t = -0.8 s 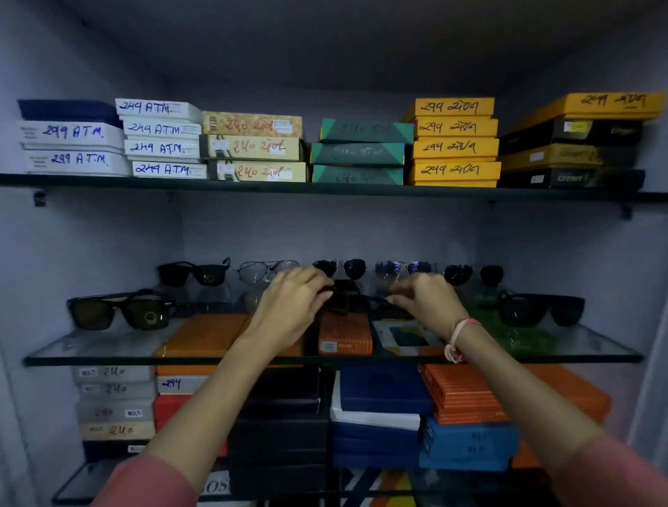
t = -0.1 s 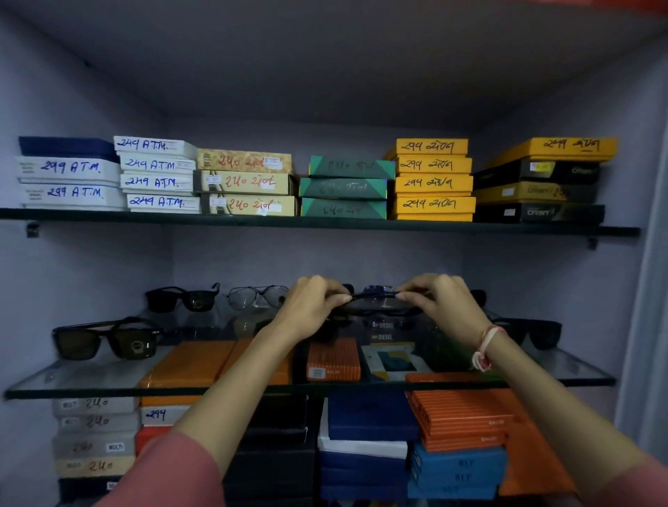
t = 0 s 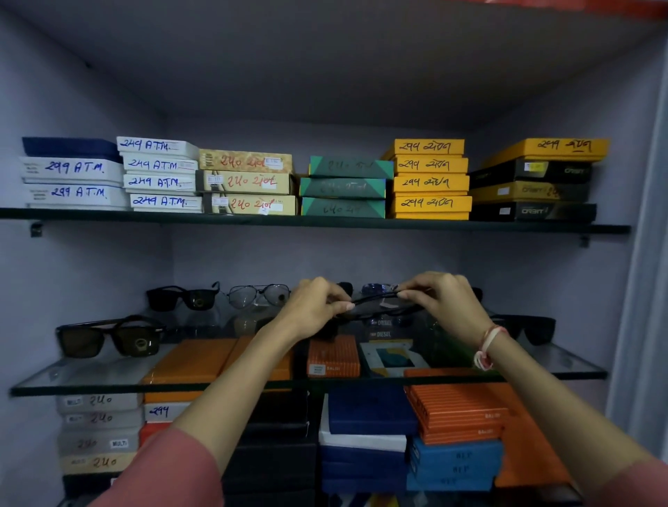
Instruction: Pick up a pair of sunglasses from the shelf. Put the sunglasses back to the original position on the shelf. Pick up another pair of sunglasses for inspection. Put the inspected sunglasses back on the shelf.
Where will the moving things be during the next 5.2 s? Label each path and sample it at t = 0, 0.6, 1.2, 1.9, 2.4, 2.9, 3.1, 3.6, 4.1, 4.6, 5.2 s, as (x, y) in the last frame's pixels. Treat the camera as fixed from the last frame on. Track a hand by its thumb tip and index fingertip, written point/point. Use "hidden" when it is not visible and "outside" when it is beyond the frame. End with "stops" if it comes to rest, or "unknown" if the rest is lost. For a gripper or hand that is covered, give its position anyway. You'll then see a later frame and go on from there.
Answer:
black sunglasses: (376, 310) (389, 320) (432, 324) (434, 325) (420, 324) stops
brown gradient-lens sunglasses: hidden (294, 328) (294, 328) (294, 328) (294, 328) (293, 327) (288, 324) (315, 317) (308, 298) (325, 293) (335, 317)
left hand: (352, 304)/(350, 298) (340, 295)/(339, 297) (393, 303)/(380, 307) (385, 299)/(368, 307) (271, 304)/(253, 315) (281, 316)/(270, 317) (262, 321)/(260, 316) (234, 322)/(218, 302) (295, 295)/(289, 299) (306, 293)/(301, 291) (305, 301)/(297, 298)
right hand: (402, 293)/(399, 288) (427, 289)/(433, 292) (450, 308)/(464, 310) (436, 301)/(467, 303) (338, 308)/(345, 306) (327, 310)/(329, 310) (321, 298)/(323, 300) (326, 319)/(331, 316) (329, 283)/(331, 291) (348, 285)/(350, 272) (361, 301)/(378, 300)

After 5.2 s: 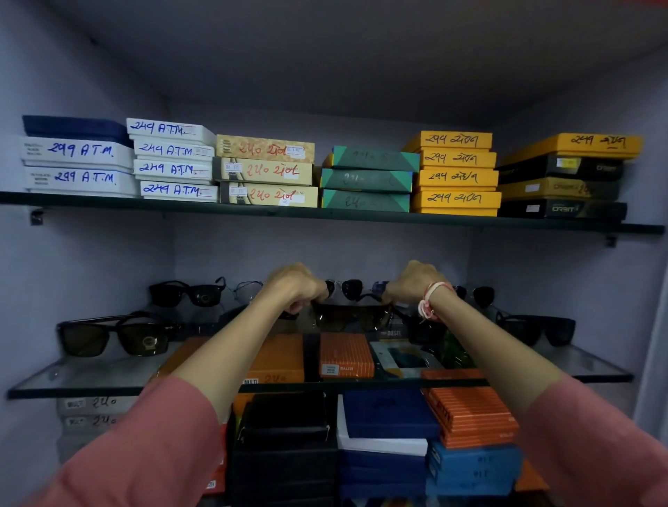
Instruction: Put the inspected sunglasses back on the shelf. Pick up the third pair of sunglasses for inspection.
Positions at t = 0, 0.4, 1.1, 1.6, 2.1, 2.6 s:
dark brown thick-framed sunglasses: (248, 318) (248, 318) (248, 318) (237, 304) (217, 295) (219, 299)
left hand: (321, 298)/(314, 296) (323, 311)/(318, 311) (277, 285)/(246, 286) (241, 324)/(237, 312) (222, 310)/(216, 304) (234, 287)/(212, 292)
right hand: (379, 299)/(398, 298) (380, 303)/(397, 300) (327, 290)/(349, 277) (297, 288)/(293, 275) (273, 292)/(280, 292) (275, 283)/(299, 275)

